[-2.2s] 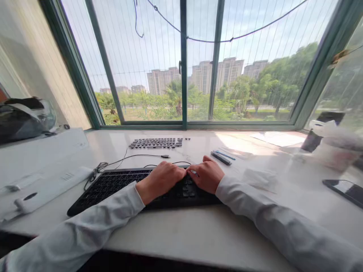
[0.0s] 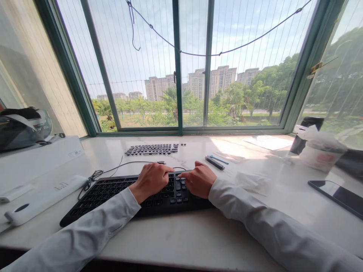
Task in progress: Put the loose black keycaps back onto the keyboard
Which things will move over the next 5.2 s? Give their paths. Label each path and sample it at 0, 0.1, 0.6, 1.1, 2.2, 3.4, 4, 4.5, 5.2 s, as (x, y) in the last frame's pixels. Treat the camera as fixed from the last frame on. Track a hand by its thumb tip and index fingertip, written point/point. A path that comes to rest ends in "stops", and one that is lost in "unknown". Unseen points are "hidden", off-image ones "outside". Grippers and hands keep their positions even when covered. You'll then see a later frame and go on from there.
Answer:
small black keycap: (185, 144) (185, 144) (185, 144) (185, 144) hidden (183, 174) (183, 175) hidden hidden
left hand: (165, 173)/(174, 170) (164, 172)/(173, 170) (163, 172)/(170, 170) (179, 146)/(179, 146) (193, 139)/(192, 140) (183, 174)/(183, 173) (175, 176)/(178, 178) (179, 178)/(179, 181) (176, 173)/(182, 174)
right hand: (186, 180)/(181, 179) (187, 180)/(182, 180) (187, 184)/(180, 184) (187, 186)/(182, 186) (197, 173)/(197, 175) (192, 176)/(192, 179) (192, 176)/(193, 180) (191, 176)/(192, 180) (191, 174)/(190, 177)

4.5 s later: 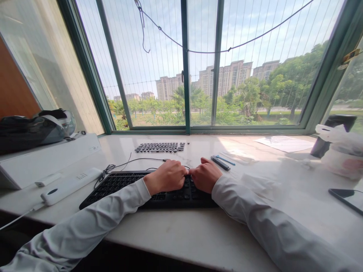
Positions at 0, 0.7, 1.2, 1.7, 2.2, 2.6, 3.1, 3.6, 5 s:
small black keycap: (188, 144) (188, 144) (188, 144) (188, 144) hidden hidden hidden (179, 166) (178, 174)
left hand: (182, 176)/(182, 178) (179, 170)/(186, 172) (175, 165)/(181, 164) (177, 158)/(180, 158) (192, 145)/(191, 142) (193, 143)/(192, 140) (178, 146)/(181, 143) (180, 167)/(183, 166) (179, 174)/(179, 175)
right hand: (194, 175)/(195, 178) (194, 173)/(194, 176) (194, 176)/(190, 175) (196, 176)/(192, 177) (197, 179)/(193, 178) (197, 177)/(197, 177) (196, 172)/(196, 175) (189, 173)/(184, 167) (188, 176)/(186, 178)

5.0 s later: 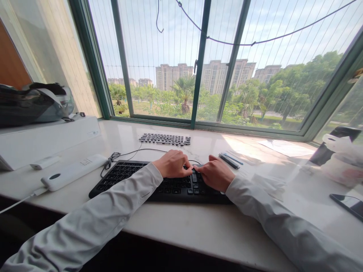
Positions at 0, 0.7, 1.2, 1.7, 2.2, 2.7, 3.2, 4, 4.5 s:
wide black keycap: hidden hidden hidden hidden hidden hidden (181, 170) (177, 190) (178, 190)
left hand: (193, 168)/(191, 170) (181, 152)/(177, 155) (176, 151)/(172, 153) (172, 150)/(168, 152) (180, 144)/(178, 143) (185, 146)/(183, 144) (183, 177)/(184, 171) (176, 192)/(179, 190) (177, 191)/(180, 189)
right hand: (201, 171)/(198, 173) (206, 167)/(197, 162) (205, 169)/(195, 166) (205, 170)/(196, 169) (205, 168)/(200, 168) (206, 169)/(203, 170) (199, 178)/(189, 176) (186, 189)/(178, 189) (187, 190)/(179, 190)

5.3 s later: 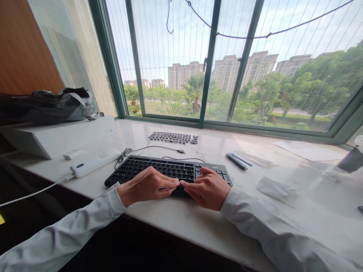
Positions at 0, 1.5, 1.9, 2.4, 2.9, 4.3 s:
right hand: (188, 190)/(181, 185) (185, 191)/(184, 191) (188, 189)/(181, 185) (183, 196)/(178, 175) (187, 201)/(183, 170) (195, 173)/(193, 168)

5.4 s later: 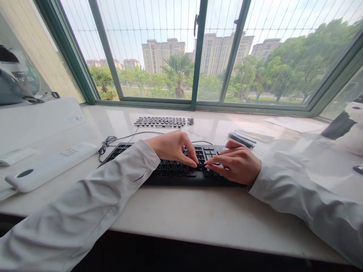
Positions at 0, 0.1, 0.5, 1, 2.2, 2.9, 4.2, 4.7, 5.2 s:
long black keycap: hidden hidden hidden hidden hidden hidden (186, 120) (188, 122) (196, 118)
left hand: (196, 167)/(198, 164) (196, 167)/(198, 164) (197, 170)/(197, 164) (195, 171)/(198, 164) (197, 167)/(197, 164) (196, 170)/(197, 166) (178, 133)/(171, 135) (176, 130)/(172, 132) (176, 128)/(173, 131)
right hand: (209, 166)/(208, 165) (208, 166)/(208, 166) (209, 169)/(207, 169) (205, 166)/(203, 165) (204, 168)/(205, 169) (207, 172)/(211, 173) (200, 129)/(203, 131) (189, 124)/(190, 120) (199, 119)/(201, 120)

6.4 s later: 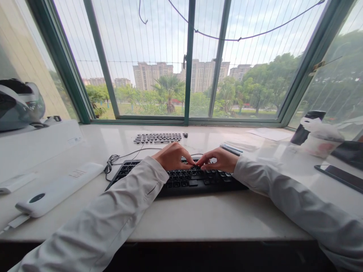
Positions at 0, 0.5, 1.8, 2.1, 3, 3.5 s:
long black keycap: (195, 166) (196, 170) (199, 172) stops
left hand: (192, 166)/(195, 166) (191, 170)/(194, 171) (193, 174)/(190, 178) (195, 175)/(187, 179) (184, 151)/(179, 154) (182, 149)/(178, 152)
right hand: (202, 170)/(196, 166) (202, 172)/(199, 170) (203, 171)/(199, 176) (204, 172)/(200, 178) (193, 138)/(195, 139) (184, 137)/(188, 139)

